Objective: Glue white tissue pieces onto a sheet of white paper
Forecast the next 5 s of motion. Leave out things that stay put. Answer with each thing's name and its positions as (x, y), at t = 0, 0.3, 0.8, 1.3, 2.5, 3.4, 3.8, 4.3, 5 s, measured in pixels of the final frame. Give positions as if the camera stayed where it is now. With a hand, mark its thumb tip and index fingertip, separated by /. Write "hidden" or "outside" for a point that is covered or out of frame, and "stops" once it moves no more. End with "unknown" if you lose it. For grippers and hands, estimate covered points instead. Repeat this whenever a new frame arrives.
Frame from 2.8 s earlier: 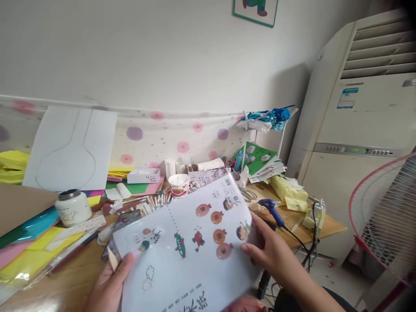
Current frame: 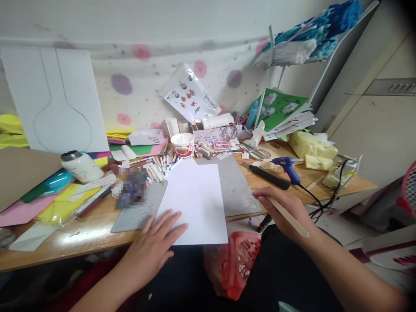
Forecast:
pointed wooden craft stick: (287, 216) (296, 219) (223, 206) (236, 235) (267, 266) (270, 255) (265, 258) (258, 260) (252, 280)
black utility knife: (267, 177) (267, 177) (267, 177) (259, 170) (270, 246) (270, 259) (287, 230) (271, 243) (272, 246)
left hand: (165, 246)/(188, 228) (180, 233)/(198, 222) (236, 206)/(235, 219) (243, 216)/(249, 230) (277, 261)/(274, 284) (274, 260)/(277, 286) (270, 262)/(274, 286) (264, 258)/(272, 280) (256, 260)/(264, 283)
right hand: (260, 198)/(256, 198) (272, 202)/(264, 197) (245, 209)/(230, 178) (267, 178)/(261, 171) (290, 267)/(280, 249) (289, 278)/(282, 259) (296, 248)/(298, 247) (290, 254)/(290, 248) (287, 260)/(288, 254)

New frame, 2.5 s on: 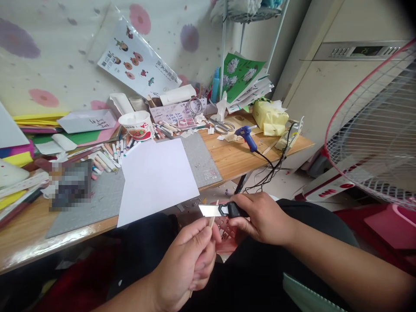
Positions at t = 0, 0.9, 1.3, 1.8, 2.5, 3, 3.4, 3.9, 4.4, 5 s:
pointed wooden craft stick: (209, 229) (215, 219) (212, 222) (206, 225) (200, 243) (197, 251) (202, 239) (202, 240) (202, 233) (202, 227)
black utility knife: (229, 210) (228, 220) (244, 194) (231, 207) (232, 209) (224, 225) (234, 204) (237, 199) (222, 221) (221, 225)
left hand: (216, 222)/(216, 241) (215, 222)/(221, 241) (213, 224)/(220, 242) (209, 222)/(220, 238) (204, 226)/(212, 243) (207, 223)/(210, 245) (208, 227)/(209, 250) (206, 228)/(210, 249) (213, 229)/(200, 258) (209, 229)/(201, 267)
right hand: (230, 224)/(231, 210) (228, 232)/(232, 218) (238, 207)/(247, 205) (232, 212)/(241, 207) (229, 219)/(238, 213) (223, 235)/(228, 220) (230, 218)/(237, 213) (229, 213)/(238, 210) (220, 233)/(225, 216) (219, 234)/(226, 221)

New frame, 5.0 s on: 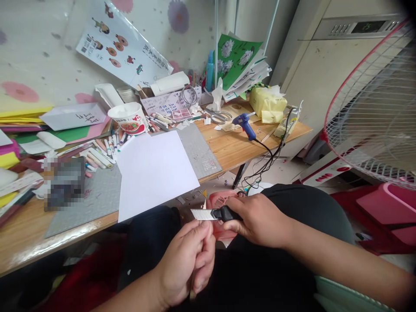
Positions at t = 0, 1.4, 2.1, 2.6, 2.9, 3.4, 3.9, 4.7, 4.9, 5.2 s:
pointed wooden craft stick: (203, 217) (203, 207) (200, 200) (206, 206) (212, 216) (209, 211) (212, 226) (199, 207) (201, 209) (206, 213)
black utility knife: (222, 214) (221, 209) (224, 207) (221, 215) (232, 195) (224, 220) (239, 193) (221, 218) (222, 219) (225, 222)
left hand: (211, 219)/(205, 255) (207, 217)/(208, 235) (196, 209)/(200, 226) (203, 213)/(208, 232) (206, 222)/(211, 243) (203, 223)/(210, 242) (204, 231)/(209, 253) (201, 222)/(203, 237) (204, 224)/(209, 236) (209, 230)/(208, 246)
right hand: (221, 222)/(228, 209) (218, 220)/(229, 207) (220, 218)/(226, 204) (221, 227)/(231, 215) (229, 207)/(238, 202) (224, 235)/(231, 220) (233, 207)/(242, 207) (219, 229)/(232, 218) (220, 231)/(233, 220) (224, 237)/(233, 220)

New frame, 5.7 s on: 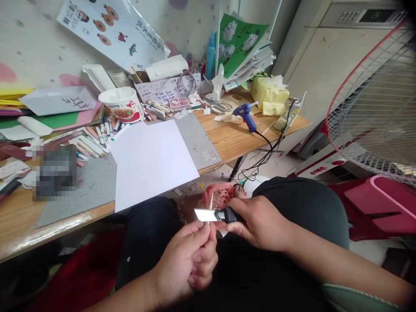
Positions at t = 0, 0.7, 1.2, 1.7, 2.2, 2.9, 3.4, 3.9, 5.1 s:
pointed wooden craft stick: (211, 208) (214, 224) (211, 227) (211, 229) (208, 219) (203, 214) (202, 225) (202, 222) (200, 234)
black utility knife: (225, 215) (241, 188) (228, 217) (230, 217) (234, 195) (224, 210) (223, 213) (227, 205) (226, 214)
left hand: (214, 225)/(209, 240) (219, 238)/(213, 258) (217, 234)/(213, 254) (219, 234)/(214, 254) (214, 232)/(216, 245) (208, 219)/(209, 237) (205, 224)/(210, 245) (206, 223)/(213, 237) (202, 223)/(212, 237)
right hand: (227, 225)/(234, 215) (238, 198)/(245, 199) (229, 228)/(233, 217) (230, 232)/(236, 221) (233, 203)/(237, 200) (222, 220)/(232, 210) (221, 225)/(229, 213) (225, 215)/(233, 207) (225, 224)/(232, 215)

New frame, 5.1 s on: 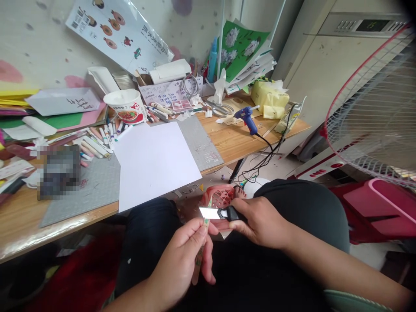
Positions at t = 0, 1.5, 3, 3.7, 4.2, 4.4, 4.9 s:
pointed wooden craft stick: (203, 234) (210, 206) (207, 228) (207, 227) (213, 226) stops
black utility knife: (228, 214) (224, 216) (235, 200) (234, 205) (249, 189) (247, 190) (251, 183)
left hand: (206, 223)/(215, 236) (206, 218)/(208, 237) (207, 219)/(214, 243) (202, 233)/(206, 266) (205, 230)/(209, 262) (209, 229)/(212, 260) (210, 229)/(213, 260)
right hand: (228, 224)/(234, 215) (223, 225)/(232, 215) (224, 216)/(215, 198) (228, 211)/(236, 203) (231, 206)/(232, 199) (230, 208)/(229, 204) (242, 200)/(240, 198)

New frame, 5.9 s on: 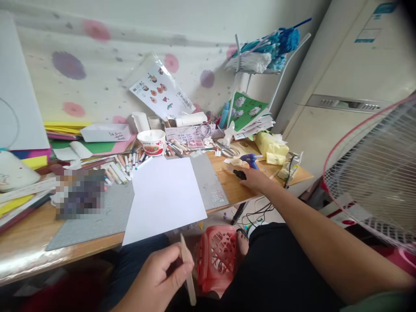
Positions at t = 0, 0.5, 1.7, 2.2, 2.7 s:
large white paper sheet: (164, 198) (164, 198) (217, 128) (189, 201) (197, 218)
pointed wooden craft stick: (188, 270) (190, 228) (273, 137) (216, 186) (211, 185)
left hand: (191, 258)/(186, 274) (162, 234)/(168, 232) (230, 252)/(240, 238) (161, 253)/(177, 251) (175, 245)/(183, 199)
right hand: (240, 179)/(241, 173) (187, 245)/(177, 237) (260, 147)/(257, 147) (226, 205)/(222, 205) (219, 224)/(209, 200)

